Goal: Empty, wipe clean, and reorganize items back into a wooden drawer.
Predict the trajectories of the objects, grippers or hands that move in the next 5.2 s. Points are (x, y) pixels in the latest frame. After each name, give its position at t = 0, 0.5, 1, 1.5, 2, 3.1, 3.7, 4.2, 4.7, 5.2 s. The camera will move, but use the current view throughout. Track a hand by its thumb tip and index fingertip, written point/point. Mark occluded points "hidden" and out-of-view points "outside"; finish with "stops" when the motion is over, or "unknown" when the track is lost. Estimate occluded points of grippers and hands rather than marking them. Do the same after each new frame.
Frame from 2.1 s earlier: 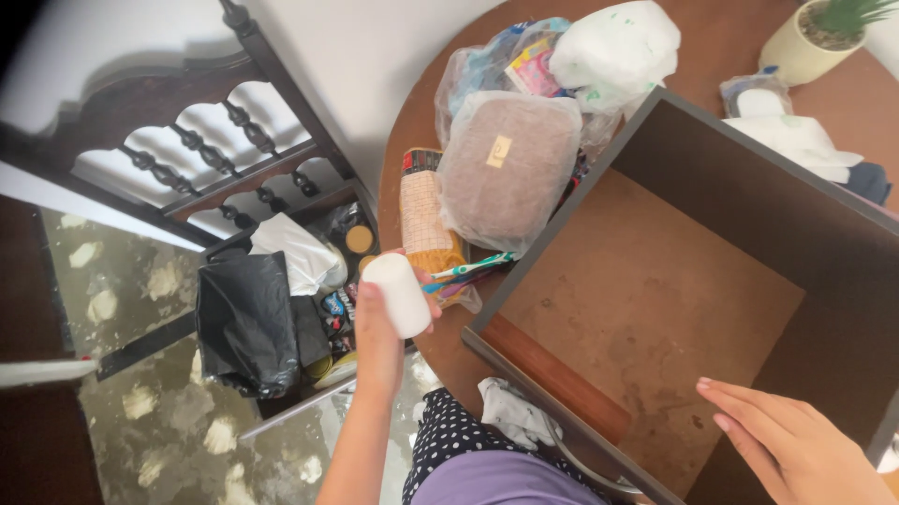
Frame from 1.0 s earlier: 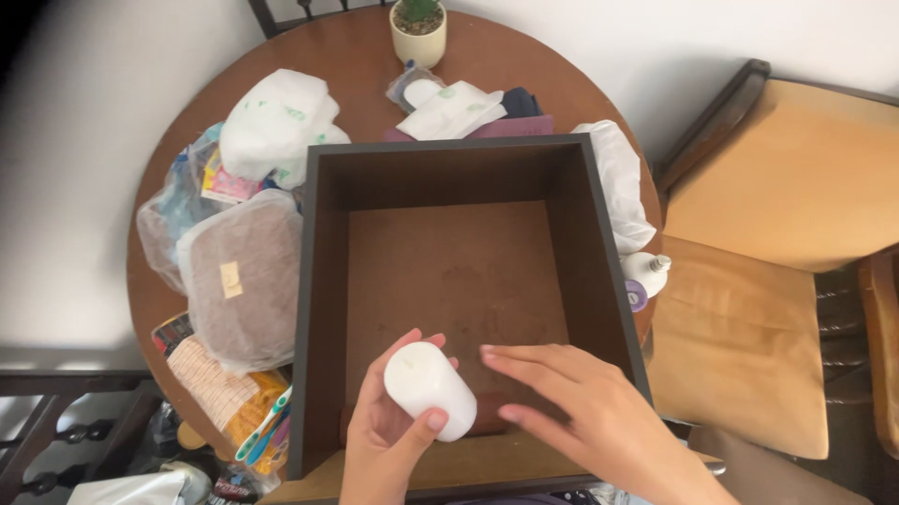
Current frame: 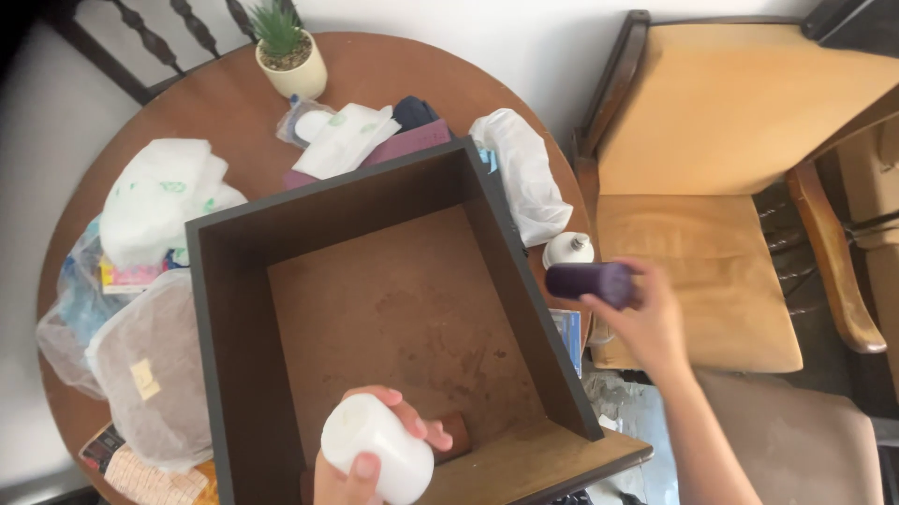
white pillar candle: (377, 447) outside outside outside outside outside (165, 365) (248, 330) (240, 338) (240, 338)
purple pillar candle: (590, 282) (538, 425) (369, 463) (328, 432) (282, 311) (234, 299) stops
left hand: (368, 457)/(398, 404) outside/(500, 494) outside/(410, 448) outside/(214, 472) (238, 454)/(180, 439) (291, 456)/(218, 447) (267, 449)/(178, 450) (240, 458)/(167, 456) (237, 462)/(184, 443) outside
right hand: (591, 299)/(621, 262) (577, 371)/(514, 364) (436, 494)/(407, 390) (353, 473)/(333, 385) (291, 341)/(286, 291) (285, 354)/(282, 316) (275, 364)/(274, 315) (296, 332)/(301, 298) (326, 358)/(330, 300) (460, 484)/(416, 462)

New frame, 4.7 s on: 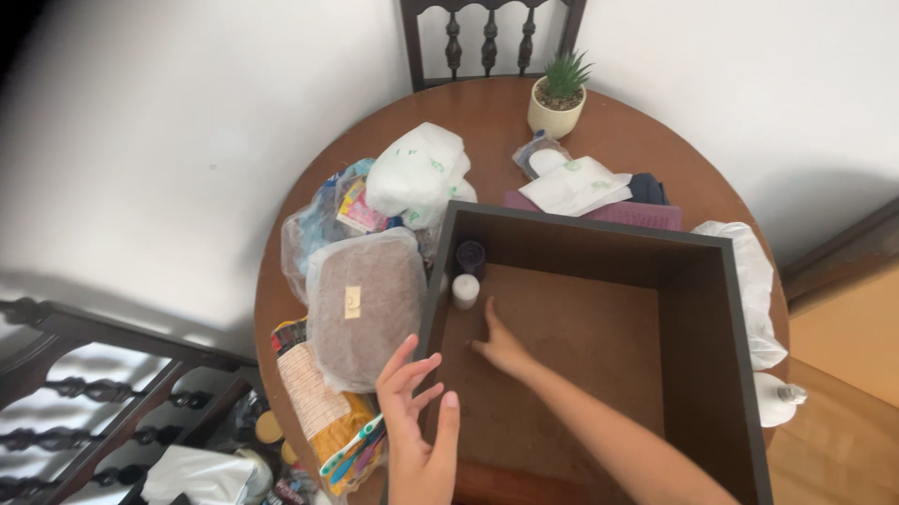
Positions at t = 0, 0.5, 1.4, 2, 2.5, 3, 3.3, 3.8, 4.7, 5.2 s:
packet of yellow cord: (315, 394) (315, 394) (322, 377) (286, 375) (228, 340) (510, 286) (653, 378) (595, 424) (566, 447) (546, 454)
left hand: (449, 395)/(421, 357) (265, 407)/(281, 391) (324, 390)/(319, 395) (295, 382)/(269, 395) (268, 379)/(218, 388) (470, 386)/(411, 311) (581, 447)/(568, 351) (605, 450)/(569, 359) (572, 416)/(544, 365) (564, 419)/(552, 395)
right hand: (470, 340)/(493, 292) outside/(556, 484) outside/(555, 470) outside/(559, 469) (588, 500)/(567, 460) (631, 410)/(657, 325) (668, 411)/(753, 294) (582, 437)/(559, 398) (592, 377)/(583, 358) (553, 402)/(543, 381)

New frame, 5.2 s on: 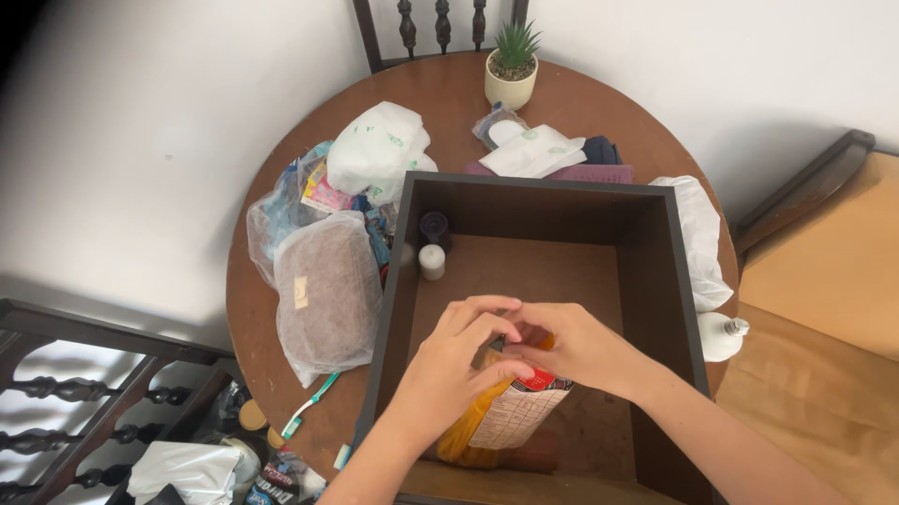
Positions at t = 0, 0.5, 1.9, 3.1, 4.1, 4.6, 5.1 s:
packet of yellow cord: (506, 400) (512, 392) (511, 343) (556, 262) (550, 256) (554, 262) (509, 275)
left hand: (519, 364)/(506, 343) (516, 384)/(506, 371) (464, 300)/(465, 302) (486, 325)/(488, 305) (436, 319)/(452, 283) (491, 388)/(519, 363) (288, 329)/(271, 326)
right hand: (514, 355)/(504, 336) (542, 351)/(516, 323) (537, 392)/(541, 284) (562, 273)/(535, 301) (524, 299)/(537, 250) (545, 312)/(543, 267) (573, 460)/(540, 408)

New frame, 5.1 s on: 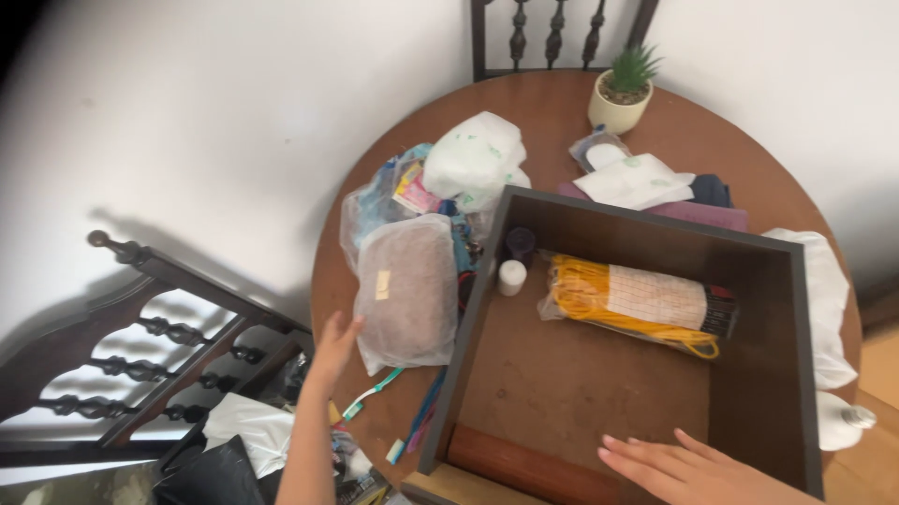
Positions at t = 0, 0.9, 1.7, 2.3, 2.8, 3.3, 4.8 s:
brown leather handbag: (409, 289) (414, 293) (385, 285) (495, 343) (672, 389) (641, 398) (630, 447)
translucent white dust bag: (407, 292) (411, 295) (385, 283) (495, 317) (662, 374) (628, 383) (605, 425)
left hand: (359, 318)/(342, 312) (374, 286)/(372, 307) (366, 294)/(365, 286) (407, 347)/(435, 321) (556, 398)/(562, 348) (540, 477)/(556, 449) unknown
right hand: outside/(608, 449) (642, 504)/(621, 451) (641, 491)/(620, 442) (683, 403)/(630, 314) (724, 371)/(685, 360) (681, 372)/(652, 360) (653, 381)/(632, 356)

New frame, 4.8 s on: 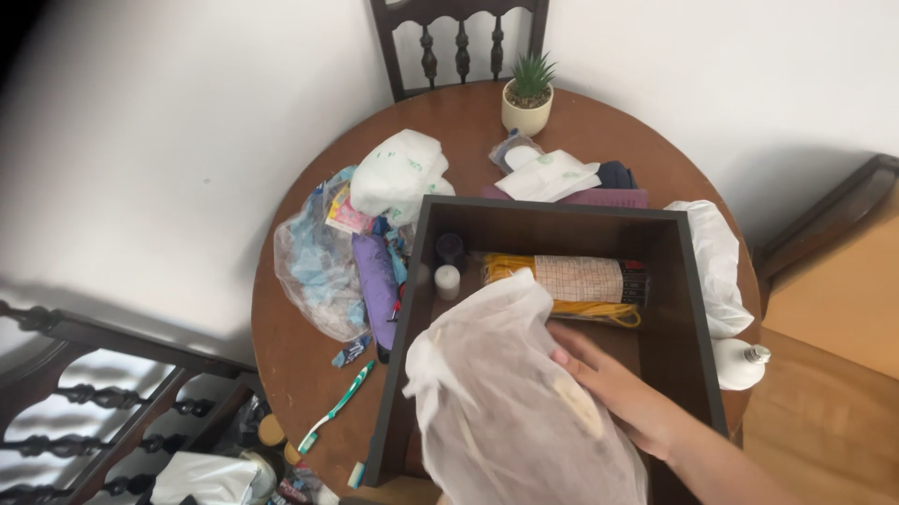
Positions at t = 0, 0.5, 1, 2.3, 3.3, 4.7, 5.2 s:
brown leather handbag: (523, 414) (519, 389) hidden (500, 324) (510, 351) (522, 363) (522, 369)
translucent white dust bag: (517, 400) (518, 382) (550, 356) (602, 218) stops
right hand: (561, 351)/(549, 332) (589, 342)/(568, 335) (650, 276)/(631, 284) (531, 338)/(558, 313) (519, 344)/(521, 361) (526, 359)/(543, 345) (527, 361)/(536, 350)

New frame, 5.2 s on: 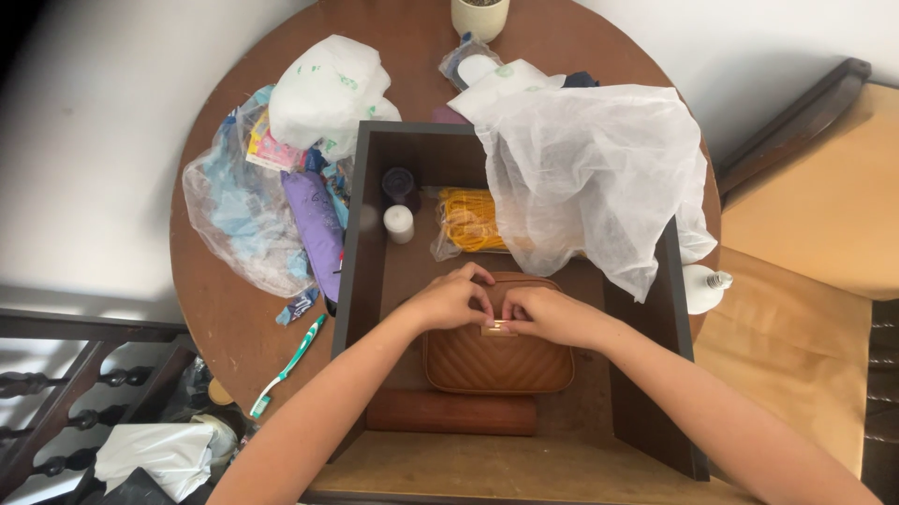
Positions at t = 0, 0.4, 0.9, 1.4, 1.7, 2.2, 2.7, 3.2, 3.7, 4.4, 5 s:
brown leather handbag: (497, 337) (497, 328) (493, 277) (495, 276) (495, 272) (496, 265) stops
left hand: (492, 321)/(487, 317) (488, 327)/(470, 266) (482, 298)/(479, 227) (483, 295)/(485, 229) (482, 296)/(484, 227) (483, 293)/(478, 220) (485, 283)/(478, 220) (484, 284)/(480, 224) (482, 281)/(477, 221) (483, 284)/(478, 221) (483, 318)/(482, 224)
right hand: (503, 330)/(512, 317) (500, 343)/(509, 328) (518, 335)/(511, 313) (538, 347)/(512, 317) (520, 354)/(493, 314) (493, 353)/(472, 305) (478, 341)/(462, 313) (503, 329)/(488, 310) (498, 311)/(505, 295) (498, 301)/(498, 293) (507, 295)/(506, 268)

